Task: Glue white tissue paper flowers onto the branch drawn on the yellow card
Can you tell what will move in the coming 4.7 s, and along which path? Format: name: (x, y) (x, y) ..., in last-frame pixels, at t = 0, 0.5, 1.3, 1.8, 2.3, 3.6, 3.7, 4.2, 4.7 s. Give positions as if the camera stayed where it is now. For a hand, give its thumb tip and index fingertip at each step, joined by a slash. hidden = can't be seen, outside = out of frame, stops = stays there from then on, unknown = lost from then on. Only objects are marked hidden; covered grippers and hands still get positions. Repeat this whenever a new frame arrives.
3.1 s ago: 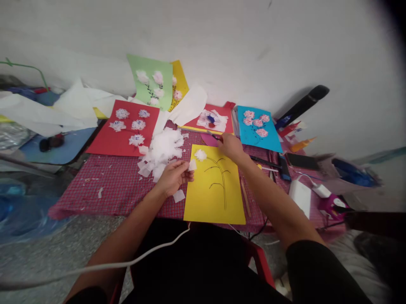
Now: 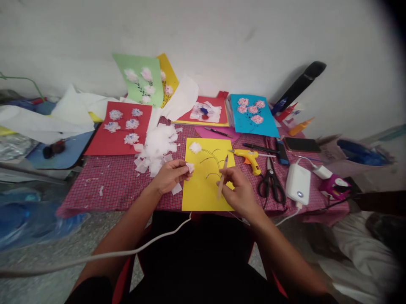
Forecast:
metal tweezers: (223, 175) (214, 172) (214, 172) (203, 151) (205, 146) (207, 150) (208, 150) (213, 149) (188, 185)
white tissue paper square: (190, 167) (191, 170) (193, 177) (196, 164) (202, 160) stops
left hand: (190, 169)/(188, 167) (191, 170)/(191, 168) (195, 178)/(192, 177) (198, 168)/(198, 167) (201, 160)/(202, 159) (193, 161)/(203, 159) (192, 160)/(202, 156) (184, 160)/(190, 154) (165, 191)/(168, 191)
right hand: (223, 181)/(220, 174) (213, 174)/(205, 175) (209, 173)/(205, 175) (200, 158)/(200, 164) (203, 151)/(203, 156) (205, 153)/(205, 159) (205, 152)/(205, 158) (209, 153)/(207, 158) (181, 187)/(177, 190)

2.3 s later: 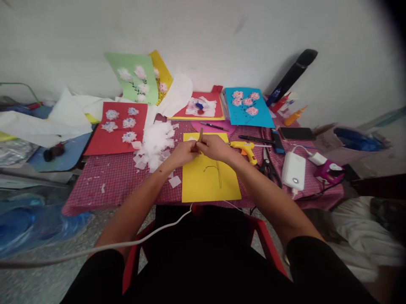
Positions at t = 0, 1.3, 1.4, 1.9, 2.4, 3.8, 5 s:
metal tweezers: (200, 139) (203, 143) (204, 143) (208, 141) (186, 177) (202, 177) (210, 171)
white tissue paper square: (174, 181) (174, 181) (174, 181) (174, 181) (174, 181) (179, 180) (189, 183)
left hand: (198, 154)/(199, 152) (190, 155)/(200, 152) (189, 154)/(199, 150) (181, 154)/(187, 148) (164, 184)/(168, 185) (177, 180)/(176, 179) (189, 188)/(188, 186)
right hand: (199, 145)/(199, 149) (201, 146)/(201, 152) (201, 145)/(201, 151) (205, 145)/(203, 150) (179, 179)/(176, 183) (196, 179)/(191, 181) (202, 173)/(202, 175)

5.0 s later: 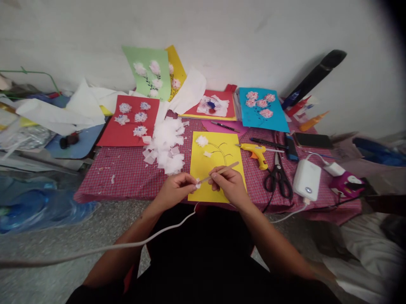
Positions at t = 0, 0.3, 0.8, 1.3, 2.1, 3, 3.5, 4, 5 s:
metal tweezers: (219, 172) (219, 166) (206, 141) (207, 137) (207, 146) (205, 163) (201, 167) (207, 168) (210, 170)
white tissue paper square: (198, 182) (202, 180) (203, 155) (206, 154) (206, 155) stops
left hand: (197, 187)/(195, 185) (201, 182)/(199, 183) (200, 157)/(201, 157) (201, 153)/(202, 155) (201, 154)/(201, 157) (168, 164)/(170, 163) (173, 171)/(174, 165) (175, 167)/(176, 170) (183, 161)/(181, 161)
right hand: (212, 173)/(211, 175) (211, 170)/(211, 169) (201, 142)/(207, 149) (202, 141)/(205, 146) (201, 144)/(206, 150) (204, 163)/(201, 165) (199, 167)/(197, 170) (208, 168)/(206, 169) (211, 173)/(207, 170)

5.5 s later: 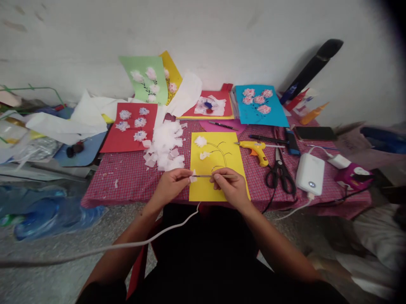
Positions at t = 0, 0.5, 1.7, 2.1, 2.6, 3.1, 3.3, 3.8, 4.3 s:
metal tweezers: (213, 177) (221, 177) (219, 141) (218, 141) (211, 148) (216, 144) (213, 148) (212, 151) (213, 151)
white tissue paper square: (193, 177) (203, 182) (213, 152) (213, 152) (211, 153) (210, 155) (208, 157) stops
left hand: (193, 179)/(193, 174) (202, 183)/(202, 182) (211, 153)/(211, 157) (210, 153)/(210, 156) (200, 151)/(207, 151) (175, 156)/(178, 155) (181, 161)/(184, 160) (198, 177)/(199, 176) (199, 177)/(200, 176)
right hand: (215, 175)/(213, 176) (223, 173)/(222, 176) (216, 141)/(217, 147) (215, 143)/(216, 149) (207, 147)/(209, 151) (214, 144)/(217, 151) (211, 147)/(213, 152) (213, 150)/(211, 153) (214, 152)/(211, 153)

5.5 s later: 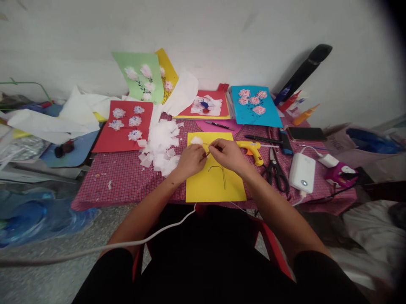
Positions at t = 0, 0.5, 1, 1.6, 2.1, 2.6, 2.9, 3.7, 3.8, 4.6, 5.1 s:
metal tweezers: (213, 149) (227, 151) (223, 165) (209, 167) (212, 170) (222, 183) (221, 180) (208, 154) (208, 154) (203, 154) (203, 153)
white tissue paper square: hidden hidden hidden (187, 165) (191, 169) (201, 183) (203, 182) (201, 159) stops
left hand: (204, 157)/(205, 158) (180, 155)/(183, 151) (176, 157)/(174, 160) (187, 162)/(185, 163) (189, 170)/(190, 165) (200, 184)/(201, 185) (201, 184)/(202, 186) (200, 161)/(201, 163) (199, 160)/(201, 162) stops
right hand: (212, 149)/(209, 151) (227, 149)/(225, 152) (222, 165)/(220, 168) (212, 170)/(209, 166) (212, 172)/(210, 169) (222, 182)/(219, 180) (222, 179)/(219, 180) (206, 151)/(206, 157) (205, 151)/(205, 156) (200, 151)/(201, 156) (200, 151)/(202, 155)

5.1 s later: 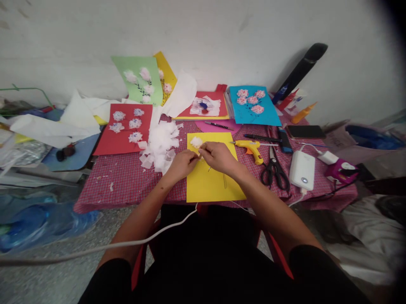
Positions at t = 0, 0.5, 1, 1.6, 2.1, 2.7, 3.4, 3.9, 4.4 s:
metal tweezers: (203, 153) (203, 153) (203, 153) (205, 152) (226, 165) (225, 183) (214, 171) (218, 175) (224, 179)
white tissue paper square: hidden hidden hidden hidden hidden hidden (192, 165) (199, 177) (206, 182)
left hand: (197, 158)/(199, 161) (197, 159)/(199, 161) (198, 160)/(199, 161) (198, 160)/(200, 162) (172, 156)/(176, 153) (168, 153)/(169, 156) (191, 163)/(188, 163) (200, 180)/(200, 175) (205, 184)/(206, 184)
right hand: (200, 151)/(202, 155) (200, 150)/(201, 155) (200, 151)/(200, 155) (203, 148)/(205, 155) (230, 162)/(228, 165) (231, 179)/(229, 181) (222, 176)/(217, 172) (228, 176)/(224, 175) (229, 177)/(229, 179)

